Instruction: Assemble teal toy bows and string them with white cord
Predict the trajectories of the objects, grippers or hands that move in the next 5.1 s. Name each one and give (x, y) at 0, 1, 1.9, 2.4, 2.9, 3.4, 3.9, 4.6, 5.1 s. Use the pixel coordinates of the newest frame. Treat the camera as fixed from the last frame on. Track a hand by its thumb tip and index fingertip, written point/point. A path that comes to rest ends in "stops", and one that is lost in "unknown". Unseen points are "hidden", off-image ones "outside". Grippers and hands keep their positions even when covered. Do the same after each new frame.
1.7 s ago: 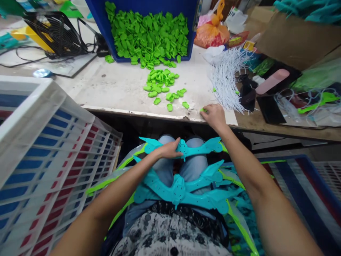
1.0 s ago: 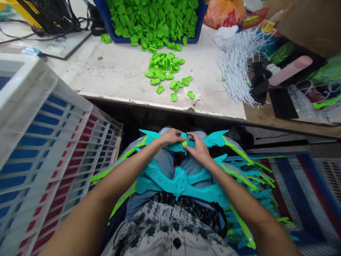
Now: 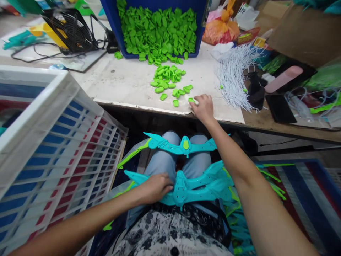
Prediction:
small green plastic cap: (191, 100) (196, 128) (187, 147) (185, 144) (183, 142) (182, 141) stops
white cord: hidden hidden hidden hidden hidden hidden hidden (262, 138) (251, 137)
left hand: (172, 187)/(172, 188) (192, 135)/(184, 140) (190, 144)/(186, 139) (190, 147)/(185, 140) (178, 150)/(188, 143) (178, 151)/(189, 143) (179, 150)/(188, 141) (233, 156)/(235, 157) (247, 165)/(249, 166)
right hand: (192, 103)/(193, 101) (198, 131)/(195, 125) (185, 148)/(188, 135) (185, 149)/(190, 134) (231, 105)/(227, 106) unknown

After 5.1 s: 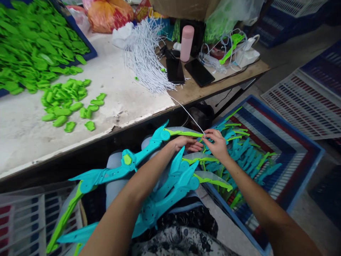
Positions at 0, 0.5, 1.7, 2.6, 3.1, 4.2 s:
teal toy bow with green tips: (128, 160) (128, 160) hidden (143, 155) (133, 163) (108, 193)
white cord: (189, 115) (197, 120) (109, 229) (69, 201) (74, 198) outside
left hand: (200, 141)/(203, 140) (183, 145)/(181, 146) (71, 236)/(90, 230) outside outside outside
right hand: (204, 138)/(202, 138) (202, 141)/(203, 131) unknown

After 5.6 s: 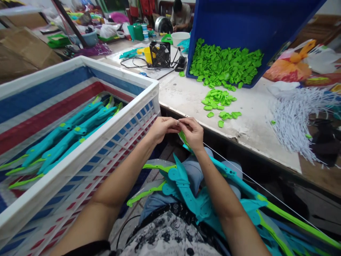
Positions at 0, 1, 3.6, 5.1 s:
teal toy bow with green tips: (205, 199) (205, 199) (220, 178) (216, 165)
small green plastic cap: (221, 124) (221, 124) (221, 124) (230, 157)
white cord: (234, 171) (242, 171) hidden hidden
left hand: (178, 124)/(179, 124) (185, 125)/(186, 126) (126, 103)/(133, 98) (223, 151)/(221, 158)
right hand: (180, 123)/(178, 122) (192, 124)/(190, 126) (203, 171)/(200, 157) (233, 160)/(229, 154)

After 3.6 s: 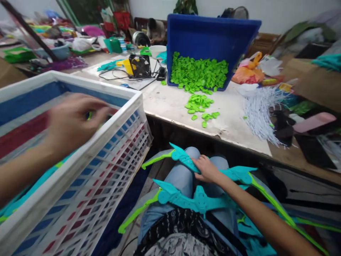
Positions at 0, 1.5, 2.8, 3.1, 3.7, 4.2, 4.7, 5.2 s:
teal toy bow with green tips: (212, 174) (208, 162) (210, 161) (208, 162) (208, 160) (211, 164) stops
small green plastic cap: (204, 124) (223, 151) (216, 157) (213, 158) (213, 156) hidden hidden hidden
small green plastic cap: hidden (207, 116) (207, 116) (221, 125) (233, 132) (214, 165) (212, 166) (210, 167)
left hand: (111, 116)/(117, 111) (211, 149)/(210, 156) (214, 159)/(213, 154) (202, 171)/(204, 161) (205, 169)/(212, 159) (215, 157)/(212, 157) (215, 162)/(212, 160) (212, 165)/(211, 156)
right hand: (196, 172)/(192, 159) (219, 156)/(216, 151) (212, 120)/(208, 117) (222, 125)/(220, 125) (230, 134)/(230, 133) (217, 170)/(213, 163) (213, 167)/(212, 161) (210, 169)/(214, 156)

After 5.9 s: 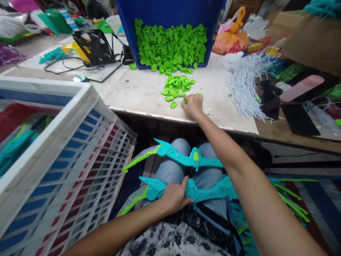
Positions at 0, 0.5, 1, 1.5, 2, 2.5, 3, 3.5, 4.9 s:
teal toy bow with green tips: (191, 192) (197, 185) (203, 189) (197, 185) (197, 183) (192, 189) (189, 188) (191, 185) (192, 185)
small green plastic cap: (184, 101) (205, 185) (220, 192) (198, 188) (197, 190) hidden hidden hidden hidden
small green plastic cap: hidden (186, 102) (186, 102) (186, 102) (186, 102) (186, 102) (195, 105) (220, 116) (190, 189)
left hand: (193, 202)/(188, 176) (197, 185)/(197, 176) (200, 197)/(201, 181) (202, 179)/(196, 185) (201, 187)/(193, 179) (188, 202)/(198, 190) (192, 188)/(191, 175) (193, 182)/(192, 173) (195, 184)/(195, 177)
right hand: (183, 100)/(183, 98) (207, 192)/(203, 182) (219, 200)/(219, 189) (199, 195)/(194, 186) (196, 189)/(201, 175) (208, 123)/(205, 122) (199, 101)/(196, 103) (219, 116)/(217, 112) (190, 190)/(192, 173)

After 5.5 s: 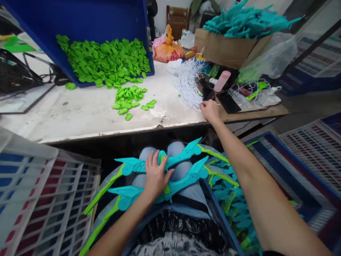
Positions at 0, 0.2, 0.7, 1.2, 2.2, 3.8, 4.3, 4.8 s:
white cord: hidden hidden hidden (210, 141) (216, 149) (220, 146) (215, 193) (189, 210)
white cord: hidden hidden hidden (209, 140) (213, 146) (208, 147) (208, 146) (212, 147)
left hand: (170, 169)/(168, 158) (166, 167)/(169, 155) (161, 168)/(165, 155) (195, 157)/(195, 154) (230, 183)/(223, 180) (232, 188)/(235, 191) (189, 195)/(184, 202) (124, 237)/(121, 234)
right hand: (201, 104)/(201, 106) (192, 98)/(194, 97) (196, 99)/(197, 98) (204, 131)/(208, 133) (220, 186)/(217, 187) (238, 191)/(234, 188) (238, 187)/(236, 184) (244, 193)/(243, 192)

